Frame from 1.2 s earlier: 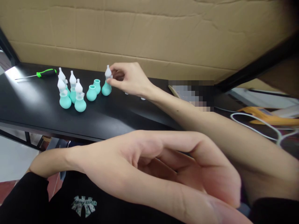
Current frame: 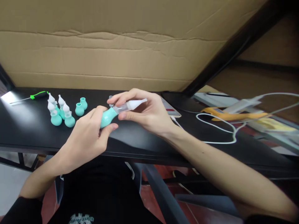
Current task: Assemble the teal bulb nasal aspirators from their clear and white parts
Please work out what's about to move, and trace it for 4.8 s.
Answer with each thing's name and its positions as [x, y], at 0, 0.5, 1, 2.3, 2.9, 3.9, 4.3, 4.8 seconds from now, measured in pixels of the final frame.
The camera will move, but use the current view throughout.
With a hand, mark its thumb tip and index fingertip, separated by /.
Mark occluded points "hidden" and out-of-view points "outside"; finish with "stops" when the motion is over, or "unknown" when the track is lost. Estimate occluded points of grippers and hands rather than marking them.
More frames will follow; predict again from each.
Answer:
teal bulb aspirator with white tip: [119, 111] [109, 115] [108, 117] [106, 116] [107, 112] [106, 112] [107, 112] [108, 110]
left hand: [109, 122]/[110, 118] [102, 117]/[101, 121] [100, 119]/[100, 120] [102, 118]/[99, 120] [106, 113]/[111, 108] [103, 111]/[108, 115] [104, 114]/[108, 118] [109, 112]/[113, 109]
right hand: [114, 119]/[117, 108] [109, 122]/[111, 114] [110, 125]/[111, 119] [113, 98]/[110, 115] [118, 100]/[115, 114] [115, 111]/[119, 116] [117, 109]/[120, 116] [120, 104]/[123, 115]

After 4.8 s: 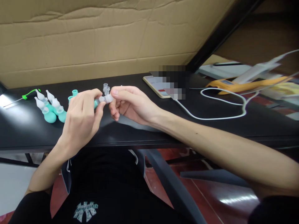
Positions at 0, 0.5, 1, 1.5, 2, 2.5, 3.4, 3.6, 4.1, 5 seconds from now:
teal bulb aspirator with white tip: [99, 101] [101, 101] [100, 102] [102, 102] [105, 102] [65, 72] [60, 95] stops
teal bulb: [75, 93] [75, 93] [75, 93] [75, 93] [75, 93] [75, 93] [75, 93] [75, 93] [75, 87] [82, 99]
left hand: [100, 103]/[103, 99] [97, 103]/[103, 104] [101, 104]/[105, 101] [100, 105]/[102, 108] [106, 107]/[101, 113] [122, 127]/[103, 139] [120, 123]/[102, 136] [120, 123]/[102, 136] [103, 108]/[95, 124] [93, 101]/[94, 107]
right hand: [107, 93]/[115, 104] [108, 94]/[116, 104] [111, 91]/[116, 105] [106, 94]/[113, 105] [102, 98]/[108, 105] [53, 51]/[64, 62] [52, 87]/[60, 89] [60, 85]/[66, 87] [84, 88]/[79, 88] [105, 88]/[107, 89]

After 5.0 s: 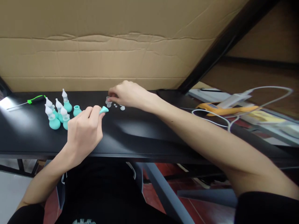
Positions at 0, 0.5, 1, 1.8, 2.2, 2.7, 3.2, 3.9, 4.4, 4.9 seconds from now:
teal bulb: [101, 112] [104, 114] [102, 114] [101, 118] [103, 117] [104, 116] [98, 116] [102, 120] stops
clear plastic connector: [109, 105] [110, 104] [113, 107] [119, 113] [113, 116] [116, 117] [116, 111] [116, 116] [117, 115] [118, 114]
left hand: [101, 112]/[100, 117] [102, 116]/[100, 114] [103, 118]/[99, 115] [100, 116]/[99, 121] [100, 115]/[99, 122] [102, 116]/[97, 121] [105, 116]/[98, 115] [99, 118]/[98, 122] [103, 117]/[98, 121] [106, 117]/[99, 120]
right hand: [109, 100]/[110, 101] [111, 103]/[110, 105] [109, 104]/[119, 105] [111, 119]/[110, 111] [109, 115]/[107, 113] [104, 111]/[112, 116] [114, 94]/[116, 101] [115, 103]/[116, 104] [112, 103]/[112, 105] [120, 97]/[119, 98]

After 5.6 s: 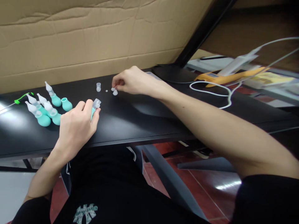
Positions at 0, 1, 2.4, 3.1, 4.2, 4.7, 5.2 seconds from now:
teal bulb: [93, 113] [93, 113] [81, 118] [85, 114] [83, 114] [85, 113] hidden
clear plastic connector: [97, 104] [97, 104] [86, 102] [89, 101] [86, 100] [89, 101] [96, 107]
white cone nozzle: [115, 92] [115, 92] [115, 92] [115, 92] [115, 92] [109, 83] [96, 100]
left hand: [94, 108]/[89, 113] [95, 109]/[89, 113] [92, 105]/[90, 102] [91, 105]/[90, 101] [85, 105]/[87, 100] [87, 106]/[89, 101] [93, 111]/[92, 112]
right hand: [119, 87]/[114, 90] [117, 91]/[113, 92] [100, 106]/[101, 98] [93, 112]/[94, 108] [113, 83]/[110, 84] [103, 79]/[110, 82] [95, 100]/[98, 97]

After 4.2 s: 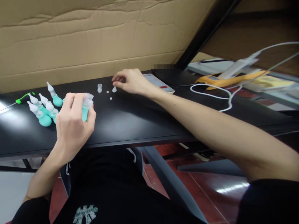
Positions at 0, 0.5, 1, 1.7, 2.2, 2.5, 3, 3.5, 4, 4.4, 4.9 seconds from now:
clear plastic connector: [88, 100] [91, 101] [97, 108] [102, 112] [102, 113] [100, 112] [98, 111] [98, 109] [90, 105] [88, 104] [86, 104]
white cone nozzle: [114, 90] [111, 84] [99, 100] [101, 108] [102, 109] [100, 107] [98, 105] [97, 105] [94, 96] [91, 95] [84, 95]
left hand: [87, 106]/[89, 101] [88, 106]/[90, 102] [94, 112]/[93, 112] [95, 115]/[96, 117] [98, 115]/[99, 118] [96, 114]/[96, 118] [94, 111]/[94, 114] [94, 110]/[94, 112] [94, 106]/[92, 104] [92, 105]/[90, 104] [87, 108]/[87, 106]
right hand: [114, 84]/[111, 85] [105, 80]/[111, 83] [97, 101]/[99, 98] [100, 106]/[101, 112] [101, 108]/[102, 114] [96, 110]/[100, 114] [94, 109]/[97, 107] [90, 107]/[97, 106] [96, 103]/[95, 105] [94, 107]/[95, 103] [102, 82]/[105, 87]

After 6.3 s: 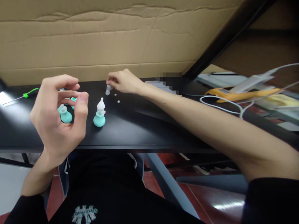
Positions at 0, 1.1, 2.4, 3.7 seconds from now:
clear plastic connector: [108, 90] [81, 99] [82, 105] [90, 100]
white cone nozzle: [109, 84] [101, 93] [101, 96] [97, 100]
left hand: [81, 93]/[83, 90] [89, 101]/[95, 85] [97, 104]/[94, 106] [95, 104]/[95, 99]
right hand: [107, 84]/[107, 87] [91, 101]/[83, 96] [85, 103]/[98, 113] [116, 99]/[113, 100]

